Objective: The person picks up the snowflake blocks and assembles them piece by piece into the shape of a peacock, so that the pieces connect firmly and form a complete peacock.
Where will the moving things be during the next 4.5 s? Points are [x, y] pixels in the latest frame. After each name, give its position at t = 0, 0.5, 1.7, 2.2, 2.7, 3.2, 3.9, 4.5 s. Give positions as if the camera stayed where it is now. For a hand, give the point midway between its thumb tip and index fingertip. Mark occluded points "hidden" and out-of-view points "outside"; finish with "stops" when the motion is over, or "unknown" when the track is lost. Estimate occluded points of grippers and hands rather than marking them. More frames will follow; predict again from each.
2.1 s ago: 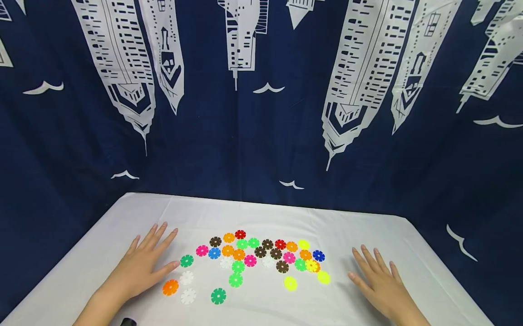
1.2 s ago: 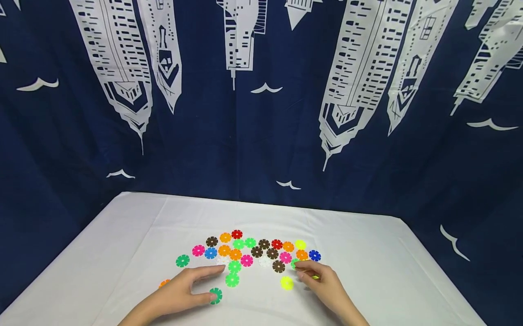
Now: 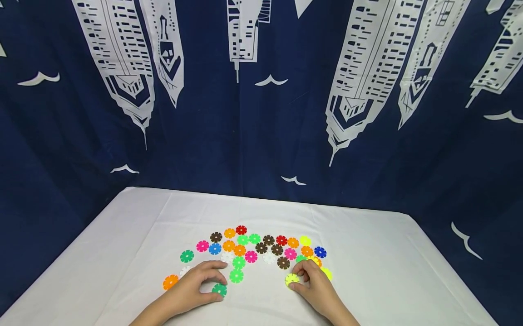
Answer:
dark green snowflake block: [219, 291] [219, 290] [253, 291] [253, 294] [256, 300] [250, 280] stops
yellow snowflake block: [292, 281] hidden [271, 288] [266, 293] [266, 298] [261, 280] [258, 286] [258, 290]
brown snowflake block: [283, 263] [283, 263] [283, 263] [283, 263] [283, 263] [283, 263] [278, 263] [263, 276]
left hand: [231, 292] [231, 292] [259, 292] [263, 298] [266, 300] [255, 280] stops

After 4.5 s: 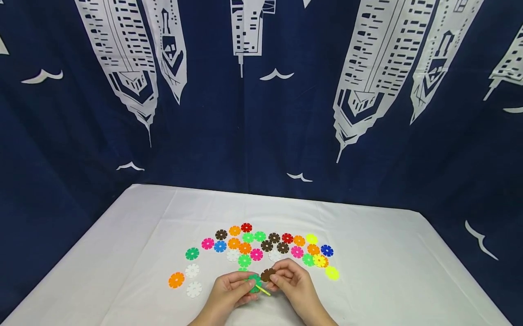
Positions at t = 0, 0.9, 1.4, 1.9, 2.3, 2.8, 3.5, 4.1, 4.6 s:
yellow snowflake block: [263, 290] [259, 297] [256, 290] [258, 293] [258, 293] [261, 302] [256, 307] [255, 300] [250, 300]
brown snowflake block: [268, 275] [262, 286] [260, 280] [262, 283] [262, 283] [267, 293] [265, 300] [262, 297] [259, 295]
yellow snowflake block: [320, 260] [320, 260] [320, 260] [320, 260] [319, 259] [278, 273] [264, 286] [263, 282] [260, 287]
left hand: [261, 277] [261, 283] [259, 277] [259, 281] [260, 281] [264, 287] [263, 289] [261, 282] [258, 280]
right hand: [277, 273] [271, 288] [287, 265] [328, 259] [327, 258] [291, 269] [274, 286] [274, 282] [329, 262]

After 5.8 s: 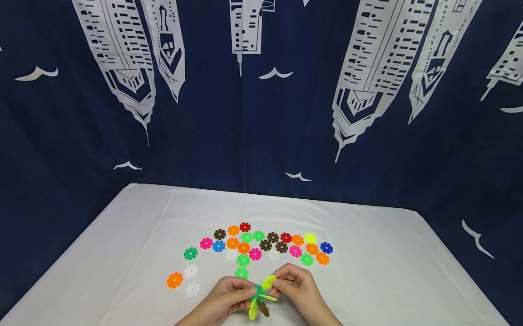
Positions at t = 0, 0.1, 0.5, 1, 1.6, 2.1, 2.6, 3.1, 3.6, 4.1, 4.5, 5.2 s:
yellow snowflake block: [253, 310] [252, 310] [251, 313] [246, 302] [240, 298] [245, 297] [245, 297] [243, 298] [242, 297] [251, 310] stops
brown snowflake block: [263, 308] [263, 309] [260, 313] [256, 303] [248, 303] [252, 304] [251, 306] [250, 307] [249, 305] [261, 308] [263, 309] [260, 317]
yellow snowflake block: [270, 298] [270, 298] [267, 303] [262, 296] [258, 301] [262, 302] [261, 305] [260, 306] [258, 305] [267, 301] [268, 301] [269, 312]
yellow snowflake block: [268, 283] [268, 283] [265, 290] [263, 283] [260, 290] [266, 293] [265, 295] [265, 295] [263, 293] [265, 287] [268, 288] [271, 298]
orange snowflake block: [322, 258] [322, 258] [322, 258] [322, 258] [323, 257] [324, 257] [274, 272] [264, 281] [261, 282] [260, 280] [260, 281] [266, 288]
light green snowflake block: [306, 259] [306, 259] [306, 259] [306, 259] [306, 259] [306, 259] [306, 259] [306, 259] [306, 259] [306, 259] [307, 260] [275, 269]
right hand: [278, 281] [277, 282] [275, 289] [284, 272] [328, 258] [328, 258] [283, 269] [273, 281] [270, 284] [303, 256] [313, 259] [281, 263]

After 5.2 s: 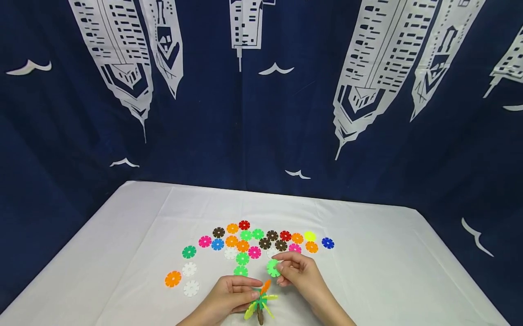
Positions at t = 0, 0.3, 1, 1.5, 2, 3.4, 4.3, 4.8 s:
dark green snowflake block: [261, 302] [260, 301] [258, 302] [250, 287] [258, 292] [260, 298] [256, 302] [255, 299]
yellow snowflake block: [250, 311] [250, 309] [247, 310] [242, 297] [252, 305] [256, 311] [256, 315] [261, 311]
brown snowflake block: [260, 316] [259, 314] [257, 316] [252, 300] [261, 303] [266, 308] [267, 310] [268, 301]
yellow snowflake block: [269, 312] [268, 309] [265, 310] [259, 294] [265, 294] [271, 297] [269, 297] [267, 288]
yellow snowflake block: [270, 297] [269, 294] [268, 298] [259, 281] [264, 282] [264, 285] [264, 287] [259, 282]
orange snowflake block: [266, 287] [263, 286] [261, 289] [253, 274] [257, 277] [255, 283] [255, 285] [249, 283]
light green snowflake block: [275, 268] [269, 270] [265, 277] [254, 263] [255, 265] [253, 271] [253, 272] [244, 274]
pink snowflake block: [294, 249] [294, 249] [294, 249] [295, 249] [296, 250] [267, 260] stops
left hand: [267, 287] [265, 287] [263, 287] [258, 273] [262, 282] [264, 288] [265, 282] [263, 280]
right hand: [280, 262] [276, 266] [270, 272] [285, 249] [297, 251] [271, 256] stops

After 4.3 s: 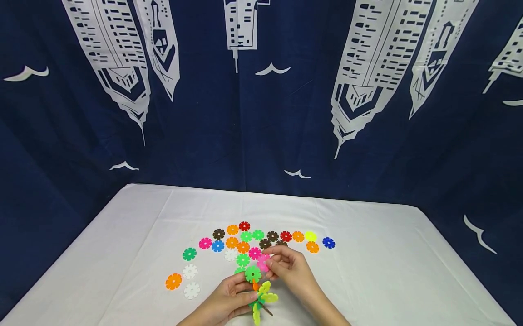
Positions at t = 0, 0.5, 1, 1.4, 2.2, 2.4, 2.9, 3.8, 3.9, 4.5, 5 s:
dark green snowflake block: [257, 303] [256, 300] [255, 298] [253, 298] [247, 294] [247, 296] [248, 294] hidden hidden [248, 300] [249, 294]
yellow snowflake block: [257, 316] [261, 312] [260, 311] [257, 310] [247, 306] [247, 309] [245, 306] [251, 305] stops
brown snowflake block: [267, 311] [269, 302] [267, 301] [264, 302] [256, 300] [256, 302] [254, 302] [258, 298] [260, 298] [257, 306] [258, 300]
yellow snowflake block: [270, 298] [268, 289] [266, 288] [265, 290] [259, 288] [260, 292] [259, 294] [263, 294] stops
yellow snowflake block: [265, 288] [260, 283] [258, 281] [258, 282] [252, 280] [253, 281] [253, 281] [253, 279] [254, 279] [253, 284] [256, 278]
orange snowflake block: [256, 286] [250, 285] [248, 285] [248, 284] [244, 278] [245, 280] [245, 283] [243, 282] [245, 283] [243, 284] [244, 278]
light green snowflake block: [253, 273] [244, 276] [244, 276] [244, 274] [242, 269] [244, 270] [244, 276] [240, 275] [241, 276] [241, 276] [238, 270]
pink snowflake block: [264, 263] [265, 264] [263, 266] [261, 267] [259, 269] [261, 270] [257, 281] [265, 260] [263, 264] [259, 273] [267, 263]
left hand: [265, 283] [264, 281] [264, 282] [263, 283] [256, 276] [257, 277] [259, 277] [261, 279] [262, 280] [262, 283] [261, 274]
right hand: [269, 258] [271, 259] [269, 262] [267, 263] [265, 268] [265, 271] [264, 278] [268, 264] [268, 265] [264, 273] [271, 263]

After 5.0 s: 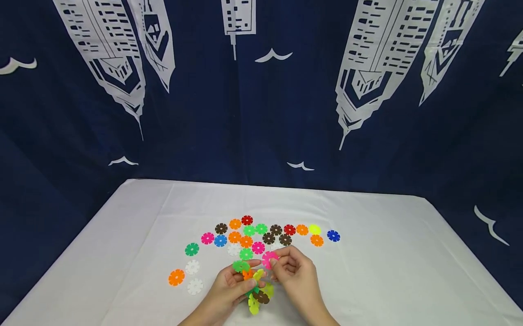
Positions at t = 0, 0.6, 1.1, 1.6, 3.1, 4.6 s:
dark green snowflake block: [253, 291] [250, 284] [244, 280] [251, 291] [249, 290] [256, 281]
brown snowflake block: [262, 297] [265, 297] [259, 298] [264, 295] [263, 291] [268, 283]
yellow snowflake block: [268, 290] [269, 288] [266, 289] [266, 291] [259, 275] [265, 274]
yellow snowflake block: [259, 274] [260, 276] [259, 276] [259, 273] [245, 280] [256, 273]
orange snowflake block: [248, 274] [248, 275] [247, 275] [248, 272] [238, 288] [247, 279]
light green snowflake block: [241, 266] [242, 266] [246, 266] [246, 262] [227, 284] [239, 275]
pink snowflake block: [270, 260] [275, 262] [269, 266] [263, 261] [243, 266] [257, 259]
left hand: [265, 270] [269, 270] [267, 271] [267, 263] [257, 292] [260, 268]
right hand: [274, 259] [278, 258] [275, 262] [270, 256] [269, 272] [260, 272]

